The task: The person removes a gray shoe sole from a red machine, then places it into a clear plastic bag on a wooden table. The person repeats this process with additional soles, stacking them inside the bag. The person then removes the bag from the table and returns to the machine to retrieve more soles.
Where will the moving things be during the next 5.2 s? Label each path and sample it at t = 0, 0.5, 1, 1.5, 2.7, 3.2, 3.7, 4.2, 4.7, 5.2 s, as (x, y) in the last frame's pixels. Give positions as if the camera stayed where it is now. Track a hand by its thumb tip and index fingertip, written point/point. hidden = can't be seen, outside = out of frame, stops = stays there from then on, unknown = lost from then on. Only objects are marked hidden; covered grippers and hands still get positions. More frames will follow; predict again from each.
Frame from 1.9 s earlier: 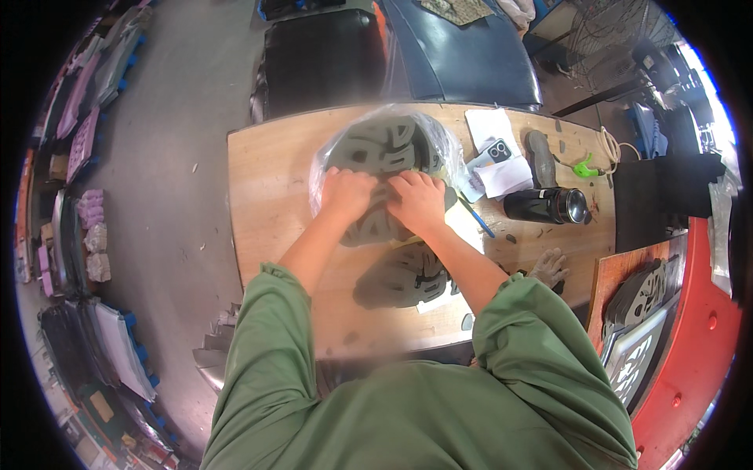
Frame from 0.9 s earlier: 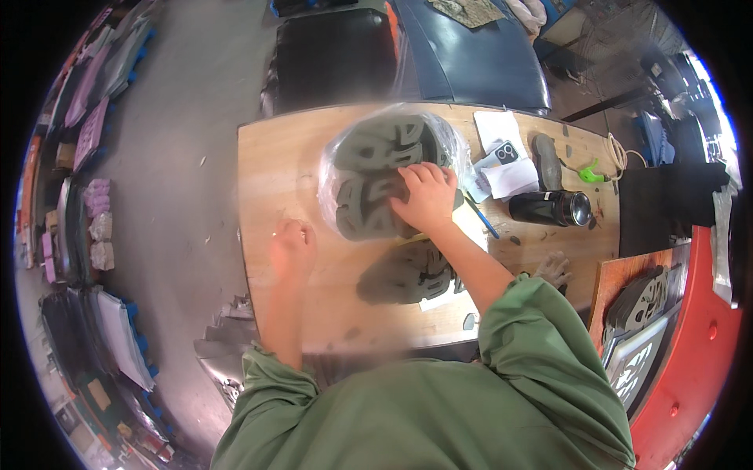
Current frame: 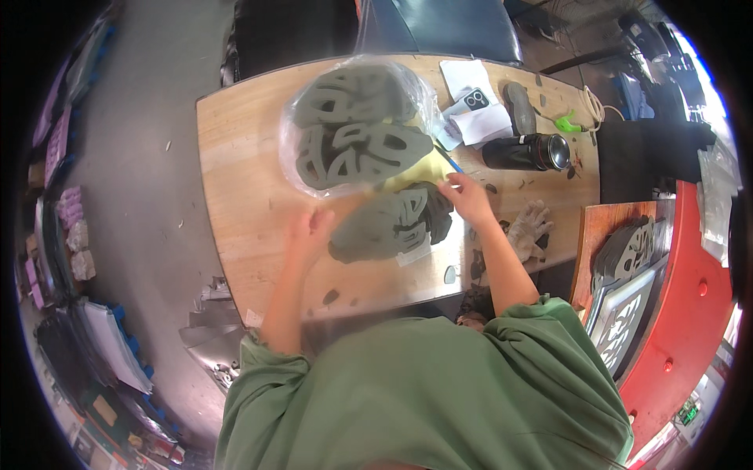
stack of gray shoe soles: (391, 223) (388, 223) (395, 231) (398, 260) (374, 222) (370, 217) (369, 214) (365, 212) (361, 214) (356, 220)
left hand: (334, 218)/(327, 213) (358, 244)/(347, 229) (368, 265)/(349, 236) (356, 290)/(343, 256) (352, 245)/(329, 209) (347, 243)/(324, 203) (349, 239)/(331, 199) (354, 244)/(330, 193) (351, 246)/(330, 193) (332, 251)/(315, 207)
right hand: (434, 186)/(446, 174) (426, 220)/(410, 182) (439, 223)/(412, 181) (446, 249)/(432, 224) (414, 220)/(398, 184) (410, 233)/(406, 180) (403, 234)/(398, 186) (408, 230)/(394, 190) (408, 229)/(399, 184) (410, 229)/(410, 175)

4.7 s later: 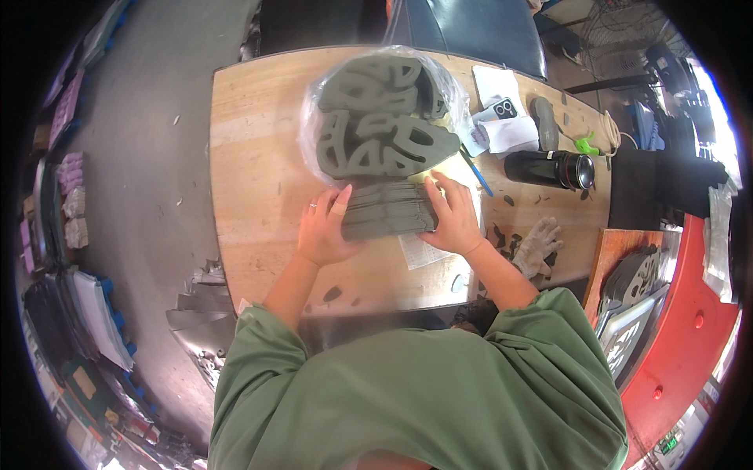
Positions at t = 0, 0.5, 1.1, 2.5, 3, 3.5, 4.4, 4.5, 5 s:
stack of gray shoe soles: (387, 209) (384, 215) (394, 209) (399, 77) (390, 78) (387, 77) (393, 81) stops
clear plastic bag of soles: (382, 115) (382, 115) (382, 115) (382, 115) (382, 115) (382, 115) (399, 127) stops
left hand: (361, 243)/(347, 184) (338, 247)/(327, 198) (341, 258)/(329, 207) (332, 59)/(344, 72) (323, 59)/(326, 69) (331, 63)/(311, 65) (420, 67)/(424, 46) stops
right hand: (423, 231)/(423, 184) (425, 232)/(434, 176) (445, 228)/(446, 176) (460, 57)/(441, 64) (447, 60)/(432, 65) (444, 58)/(433, 66) (447, 119)/(458, 88) (453, 113)/(462, 88) (457, 98)/(461, 84)

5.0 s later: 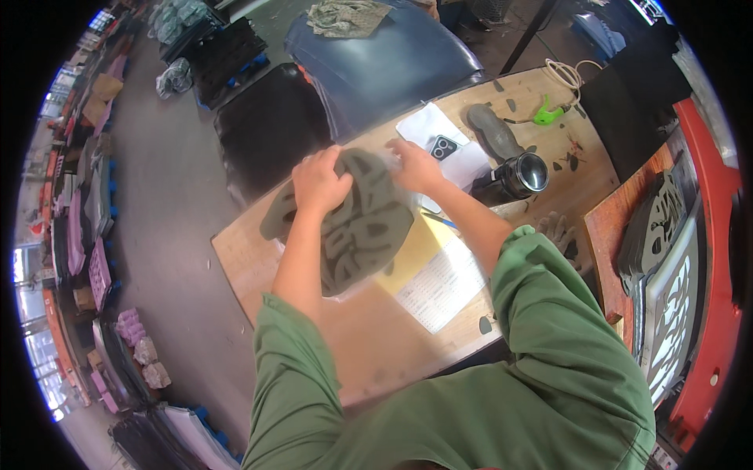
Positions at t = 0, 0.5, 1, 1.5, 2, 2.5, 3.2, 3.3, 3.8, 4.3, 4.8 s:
stack of gray shoe soles: (331, 194) (329, 194) (326, 194) (324, 196) (309, 208) (309, 208) (320, 199) stops
left hand: (342, 173)/(340, 151) (345, 175)/(341, 153) (346, 174)/(342, 155) (283, 174)/(270, 159) (288, 244)/(284, 242) (273, 240)/(261, 230) (263, 235)/(282, 217) (267, 235)/(282, 218) (259, 228)/(277, 208) (273, 232)/(280, 213) (311, 234)/(286, 214)
right hand: (396, 168)/(393, 151) (378, 151)/(378, 149) (372, 148)/(374, 144) (360, 170)/(355, 142) (298, 213)/(284, 175) (305, 182)/(304, 142) (373, 128)/(354, 151) (372, 129)/(353, 152) (378, 116)/(354, 149) (365, 109)/(354, 136) (364, 215)/(372, 182)

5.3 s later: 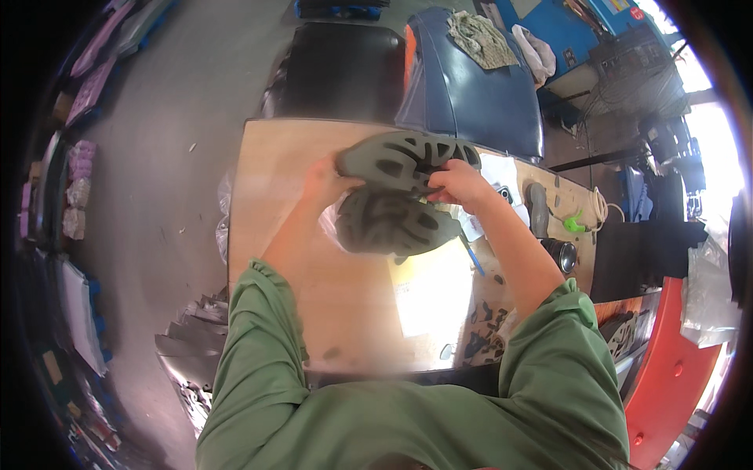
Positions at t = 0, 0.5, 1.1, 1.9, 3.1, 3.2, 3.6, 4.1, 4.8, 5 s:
left hand: (358, 183)/(348, 155) (361, 181)/(352, 151) (358, 179)/(345, 149) (354, 190)/(342, 145) (349, 188)/(331, 151) (341, 198)/(324, 171) (421, 292)/(425, 270) (591, 349)/(581, 324) (600, 339)/(599, 309) (589, 335)/(612, 309)
right hand: (431, 182)/(431, 176) (431, 182)/(425, 181) (428, 175)/(424, 178) (426, 168)/(417, 173) (460, 174)/(458, 166) (469, 202)/(470, 193) (588, 334)/(599, 329) (600, 344)/(600, 351) (611, 348)/(627, 346) (622, 340)/(647, 311)

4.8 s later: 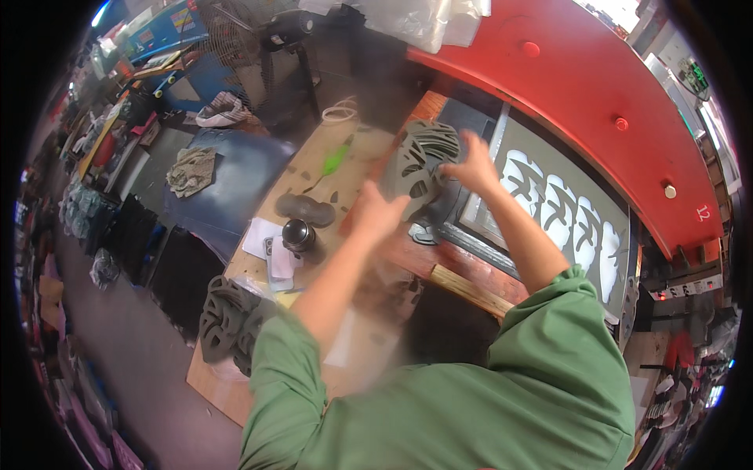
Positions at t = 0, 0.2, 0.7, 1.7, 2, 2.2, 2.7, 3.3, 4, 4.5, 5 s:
stack of gray shoe soles: (421, 167) (403, 182) (328, 281) (302, 360) (304, 358) (305, 353) (303, 359) (300, 355) (265, 360) (266, 337) (261, 332)
left hand: (403, 197)/(376, 186) (375, 223)/(357, 187) (315, 325)/(286, 293) (311, 381)/(289, 379) (316, 383)/(295, 378) (317, 384)/(297, 377) (314, 379)/(285, 369) (312, 378)/(290, 370) (260, 394)/(277, 372) (263, 374)/(271, 365) (250, 358)/(248, 356)
right hand: (441, 168)/(456, 138) (433, 153)/(395, 119) (369, 226)/(346, 220) (322, 336)/(300, 331) (325, 342)/(290, 334) (317, 368)/(279, 368) (317, 367)/(282, 358) (311, 348)/(280, 349) (274, 360)/(265, 346) (273, 312)/(262, 326) (265, 318)/(264, 326)

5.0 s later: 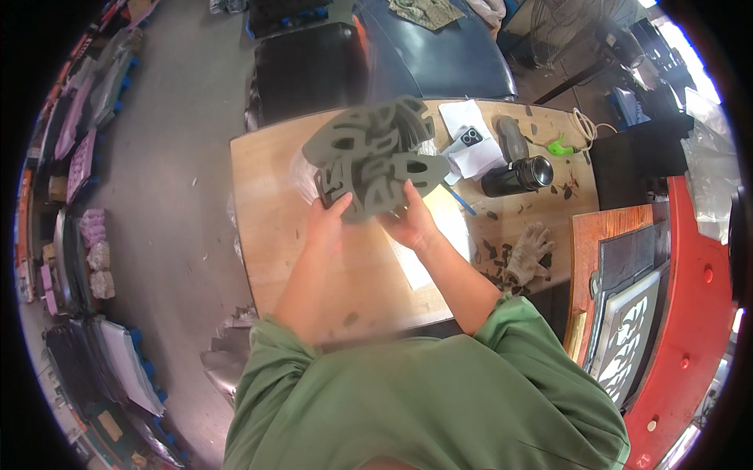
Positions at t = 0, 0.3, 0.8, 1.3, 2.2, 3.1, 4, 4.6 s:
stack of gray shoe soles: (382, 184) (378, 184) (379, 185) (379, 186) (380, 180) (404, 171) stops
left hand: (345, 195)/(337, 188) (341, 193)/(333, 198) (330, 156)/(305, 146) (325, 152)/(310, 140) (323, 138)/(311, 129) (316, 122)/(359, 136) (334, 195)/(316, 176) (328, 202)/(324, 189)
right hand: (409, 182)/(390, 184) (395, 187)/(383, 197) (404, 193)/(393, 211) (405, 217)/(398, 226) (333, 219)/(334, 184) (386, 214)/(387, 214) (425, 162)/(419, 147) (419, 165)/(409, 153)

